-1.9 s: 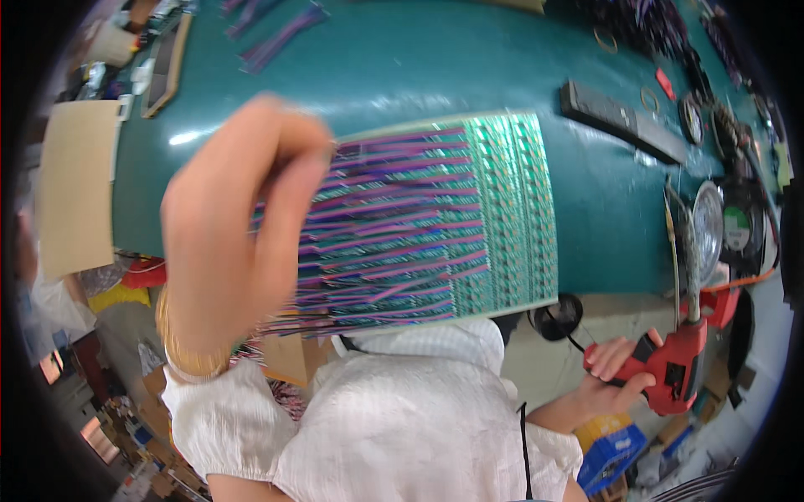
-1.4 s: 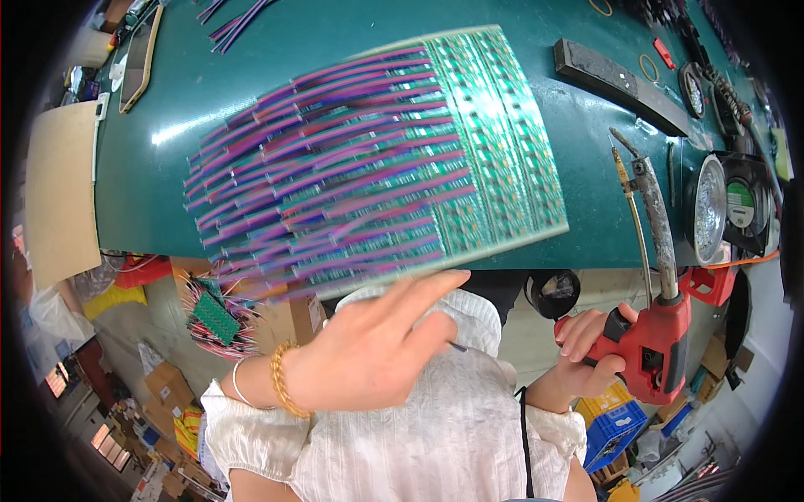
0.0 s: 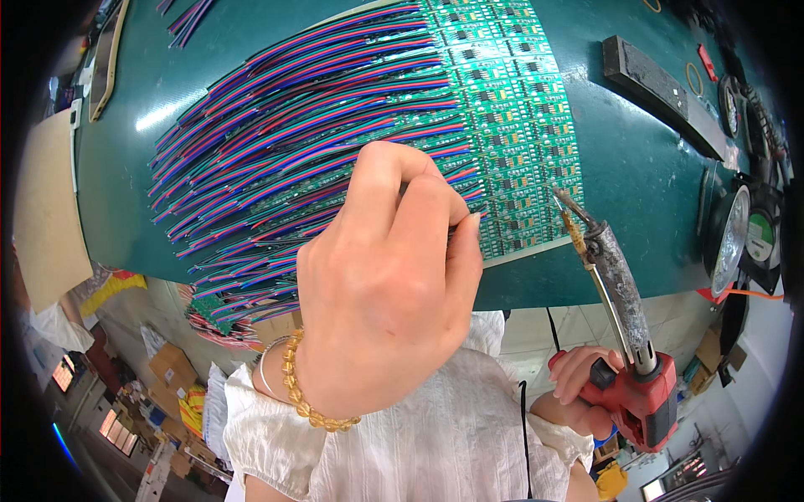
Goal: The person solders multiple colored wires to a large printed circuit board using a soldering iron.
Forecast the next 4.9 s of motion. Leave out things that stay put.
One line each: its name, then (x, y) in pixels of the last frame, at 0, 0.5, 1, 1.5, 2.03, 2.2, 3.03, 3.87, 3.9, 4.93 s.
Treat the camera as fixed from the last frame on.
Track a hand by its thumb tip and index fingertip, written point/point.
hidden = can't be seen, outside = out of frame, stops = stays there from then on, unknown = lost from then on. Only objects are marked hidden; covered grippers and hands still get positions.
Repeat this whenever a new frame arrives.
red soldering gun: (644, 376) (619, 375) (610, 376) (610, 377) (605, 375) (617, 381) (634, 339) (651, 335) (652, 341) (640, 372)
multicolored ribbon wire: (465, 218) (464, 215) (466, 213) (467, 212) (466, 211) (466, 210) (467, 202) stops
multicolored ribbon wire: hidden hidden hidden hidden hidden hidden hidden (390, 145) (431, 199) (448, 241)
left hand: (448, 222)/(447, 223) (444, 221)/(446, 220) (441, 222)/(446, 217) (443, 219)/(445, 220) (445, 220)/(443, 223) (442, 217)/(442, 220) (428, 215)/(418, 212) (314, 104)/(338, 75) (354, 172)/(384, 142) (444, 232)/(443, 245)
right hand: (605, 433)/(608, 348) (552, 397)/(552, 387) (543, 409)/(555, 390) (550, 397)/(555, 392) (547, 392)/(558, 390) (547, 398)/(559, 392) (610, 406)/(596, 318) (615, 409)/(607, 314) (614, 413)/(607, 315) (600, 403)/(582, 365)

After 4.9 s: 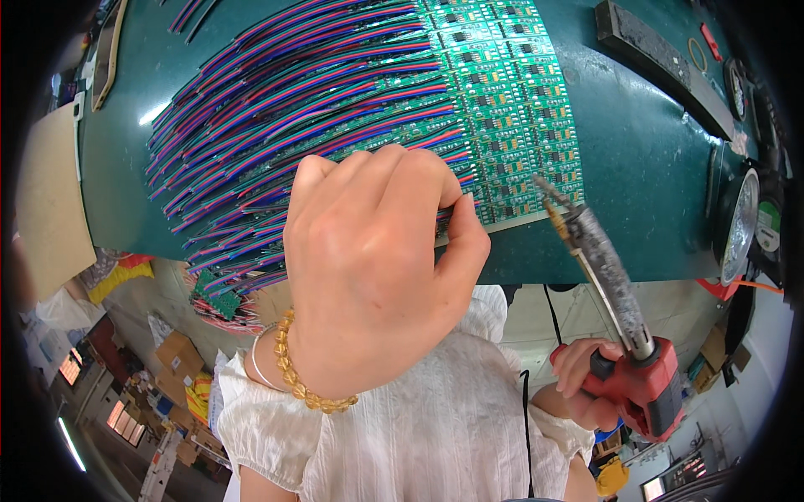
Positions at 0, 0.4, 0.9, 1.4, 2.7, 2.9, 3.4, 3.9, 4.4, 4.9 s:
red soldering gun: (646, 364) (617, 357) (618, 360) (622, 364) (638, 356) (629, 361) (609, 358) (611, 367) (612, 364) (618, 358)
right hand: (603, 394)/(586, 353) (565, 397)/(564, 376) (573, 420)/(564, 384) (556, 395)/(560, 379) (595, 434)/(587, 338) (573, 417)/(570, 350) (581, 421)/(566, 376) (555, 414)/(572, 377) (564, 410)/(575, 377) (551, 412)/(568, 374)

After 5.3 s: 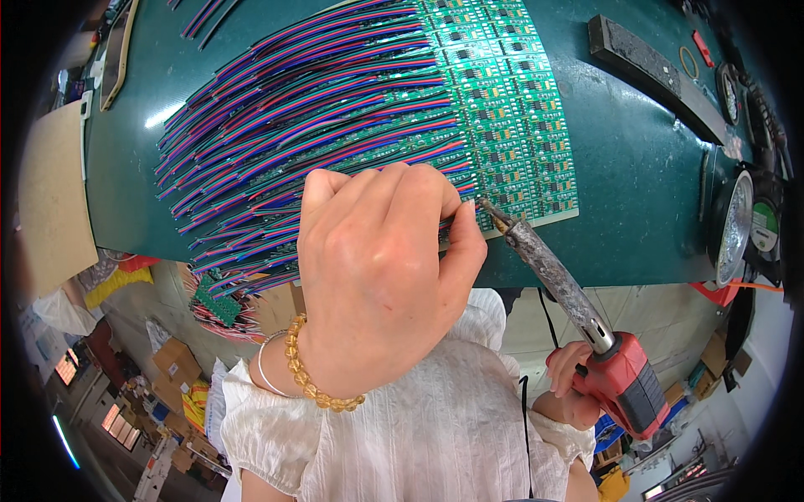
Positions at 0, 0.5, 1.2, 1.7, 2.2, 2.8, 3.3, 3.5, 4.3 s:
red soldering gun: (612, 358) (620, 359) (619, 355) (636, 350) (647, 332) (663, 356) (647, 362) (639, 366) (609, 373)
multicolored ribbon wire: (447, 222) (445, 223) (443, 221) (431, 219) (469, 202) stops
multicolored ribbon wire: hidden hidden hidden hidden outside (428, 228) (438, 237) (441, 237) (449, 236)
left hand: (448, 208)/(443, 223) (447, 207)/(443, 223) (449, 208)/(440, 224) (445, 203)/(432, 220) outside (440, 222)/(442, 226) stops
right hand: (557, 417)/(567, 377) (559, 412)/(563, 376) (568, 403)/(565, 379) (604, 416)/(588, 353) (621, 399)/(619, 319) (620, 430)/(622, 333) (606, 432)/(606, 344) (597, 434)/(600, 343) (554, 400)/(554, 388)

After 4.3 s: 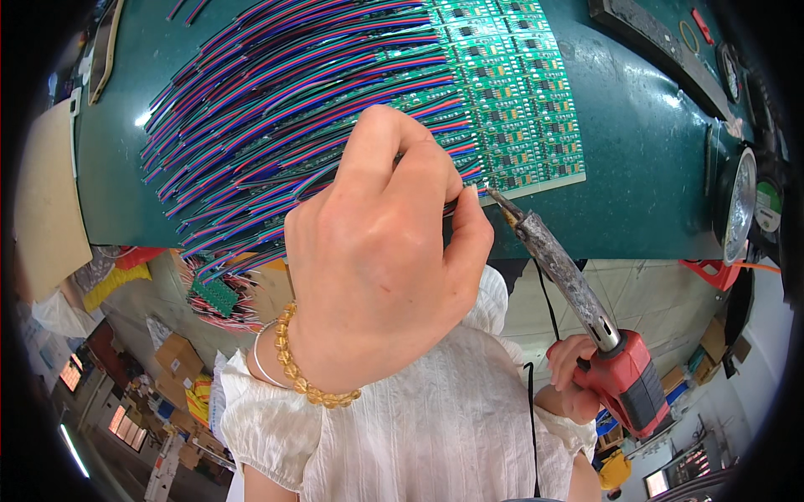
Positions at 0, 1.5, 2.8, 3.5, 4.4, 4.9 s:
red soldering gun: (617, 355) (627, 355) (645, 373) (737, 322) (701, 232) (700, 169)
green circuit board panel with wires: (374, 98) (374, 98) (374, 98) (335, 128) (349, 124) (349, 124)
multicolored ribbon wire: (450, 207) (449, 206) (419, 220) (419, 220) hidden hidden
multicolored ribbon wire: (199, 10) (199, 10) (199, 10) (199, 10) outside outside
left hand: (444, 189)/(443, 197) (448, 190)/(446, 197) (452, 200)/(435, 200) (364, 225)/(321, 139) outside (403, 8)/(380, 17)
right hand: (561, 383)/(560, 370) (592, 421)/(586, 329) (599, 390)/(584, 368) (706, 332)/(687, 331) (671, 346)/(656, 216) (685, 310)/(640, 171)

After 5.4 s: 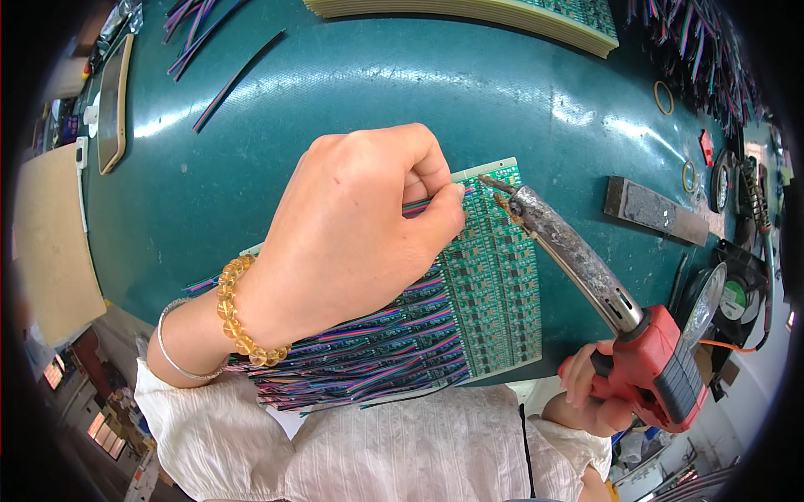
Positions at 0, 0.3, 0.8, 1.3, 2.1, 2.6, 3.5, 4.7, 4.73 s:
red soldering gun: (643, 339) (640, 335) (650, 347) (633, 345) (630, 354) (639, 348) (642, 345) (647, 363) (647, 362)
multicolored ribbon wire: (236, 79) (236, 79) (236, 79) (236, 79) (236, 79) (236, 79) (236, 79) (413, 244) (410, 239)
left hand: (445, 189)/(425, 199) (447, 191)/(431, 201) (448, 189)/(429, 197) (446, 188)/(426, 198) (445, 188)/(428, 198) (454, 191)/(434, 200) (445, 190)/(426, 199) (445, 215)/(437, 215) (444, 211)/(434, 208)
right hand: (598, 440)/(588, 340) (594, 433)/(583, 356) (627, 439)/(621, 334) (583, 442)/(586, 345) (591, 431)/(588, 351) (589, 416)/(586, 387) (597, 445)/(597, 341) (620, 426)/(605, 347) (615, 429)/(606, 345)

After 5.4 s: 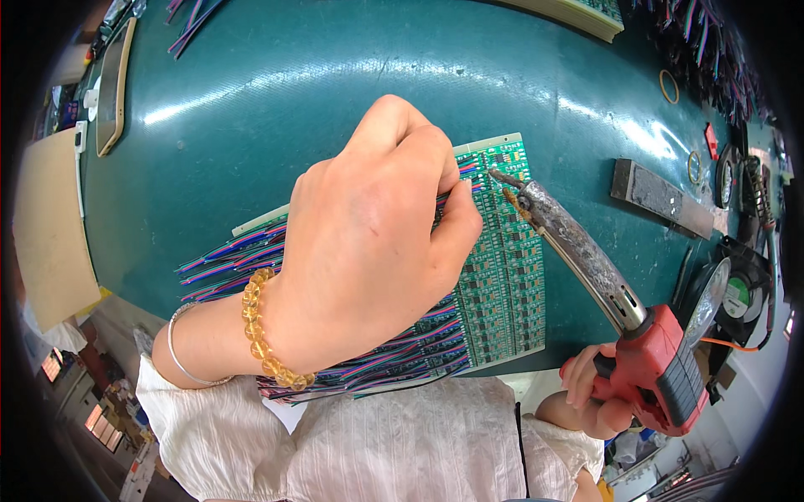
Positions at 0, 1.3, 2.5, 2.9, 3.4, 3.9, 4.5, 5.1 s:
red soldering gun: (646, 339) (643, 357) (657, 350) (642, 322) (638, 317) (649, 333) (627, 319) (629, 319)
multicolored ribbon wire: hidden hidden (366, 177) (466, 168) (452, 174) (438, 180) (434, 178) (441, 177)
left hand: (446, 189)/(433, 186) (445, 188)/(432, 184) (400, 163)/(388, 143) (447, 175)/(438, 173) unknown
right hand: (594, 439)/(588, 340) (608, 444)/(613, 345) (625, 424)/(615, 326) (619, 417)/(611, 322) (607, 416)/(604, 326) (618, 424)/(618, 324) (602, 415)/(597, 326) (604, 416)/(602, 328)

